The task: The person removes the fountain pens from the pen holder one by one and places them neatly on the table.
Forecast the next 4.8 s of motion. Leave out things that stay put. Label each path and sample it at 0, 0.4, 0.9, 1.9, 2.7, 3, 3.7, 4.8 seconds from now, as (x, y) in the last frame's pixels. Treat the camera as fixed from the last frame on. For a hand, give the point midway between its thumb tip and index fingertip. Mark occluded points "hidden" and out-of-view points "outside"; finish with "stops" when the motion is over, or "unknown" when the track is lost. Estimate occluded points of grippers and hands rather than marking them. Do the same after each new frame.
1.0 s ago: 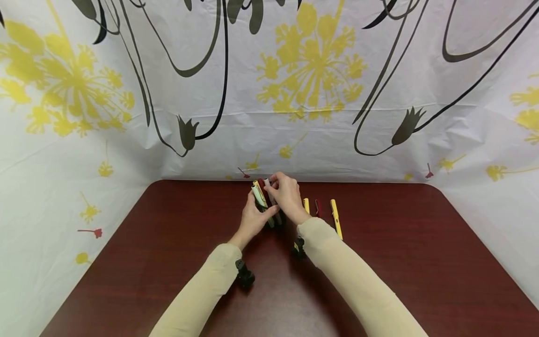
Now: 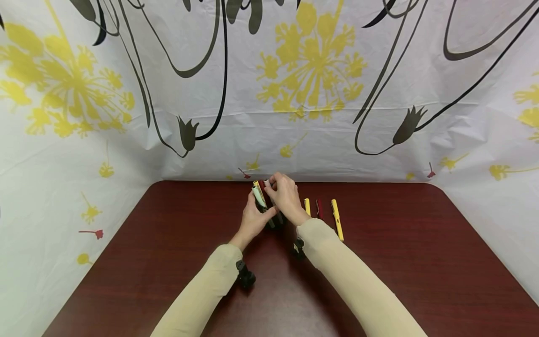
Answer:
pale pink fountain pen: (273, 202) (275, 199) (282, 182) (338, 191) (355, 218) (355, 220) stops
right hand: (271, 186) (277, 184) (294, 168) (356, 173) (359, 196) (359, 199) (356, 203) (354, 204)

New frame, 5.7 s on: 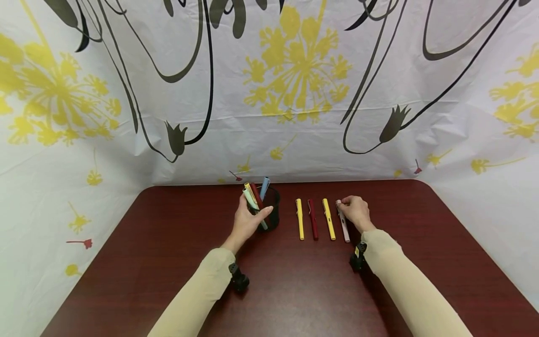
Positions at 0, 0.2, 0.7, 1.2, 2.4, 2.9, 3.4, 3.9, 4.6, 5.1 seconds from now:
right hand: (345, 203) (345, 203) (345, 201) (347, 200) (345, 193) (346, 201) (315, 185) (276, 185) (253, 194) (251, 194)

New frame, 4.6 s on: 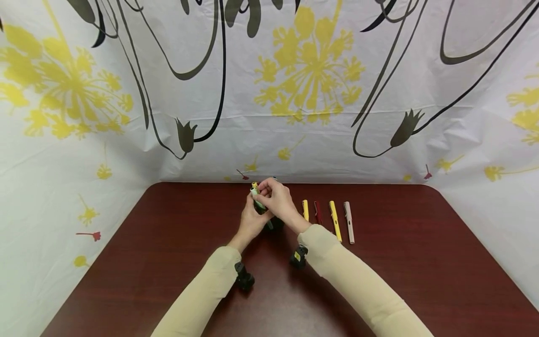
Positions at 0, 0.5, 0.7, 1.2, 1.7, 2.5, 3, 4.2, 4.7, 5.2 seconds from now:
mint green fountain pen: (263, 208) (262, 209) (262, 209) (263, 209) (263, 209) (267, 208) (274, 192) (317, 187) (343, 198) (364, 209)
right hand: (261, 194) (259, 194) (258, 194) (258, 195) (259, 195) (266, 193) (279, 176) (337, 167) (358, 177) (372, 186)

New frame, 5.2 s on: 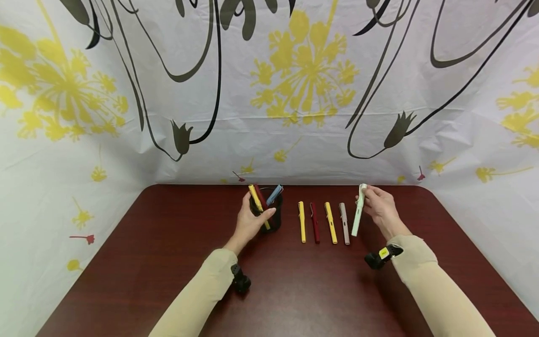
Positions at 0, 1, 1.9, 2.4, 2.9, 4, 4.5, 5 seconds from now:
mint green fountain pen: (359, 210) (361, 223) stops
right hand: (366, 186) (364, 202) (362, 205) (360, 205) (361, 206) (360, 204) (363, 204) (362, 193)

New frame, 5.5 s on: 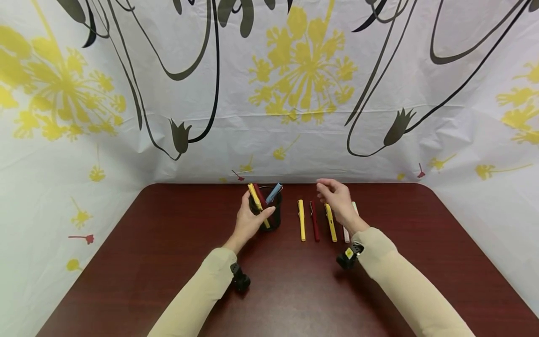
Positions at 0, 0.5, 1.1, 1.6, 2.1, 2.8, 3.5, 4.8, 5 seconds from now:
light blue fountain pen: (270, 198) (270, 198) (271, 198) (271, 198) (271, 197) (275, 194) (298, 179) (360, 201) (368, 207)
right hand: (322, 183) (292, 184) (282, 185) (282, 187) (284, 187) (287, 181) (321, 164) (373, 176) (378, 182)

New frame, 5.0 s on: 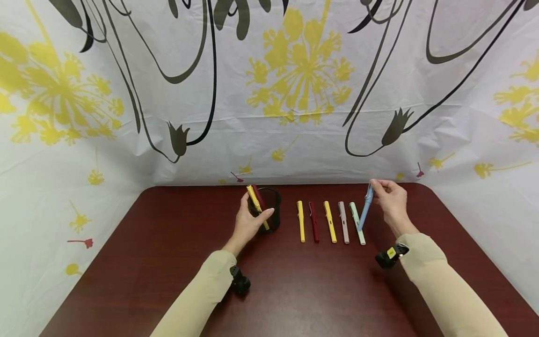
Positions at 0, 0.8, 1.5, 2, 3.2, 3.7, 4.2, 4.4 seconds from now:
light blue fountain pen: (366, 207) (374, 220) (374, 224) stops
right hand: (377, 181) (376, 196) (372, 203) (371, 205) (373, 207) (378, 212) (368, 198) (351, 192)

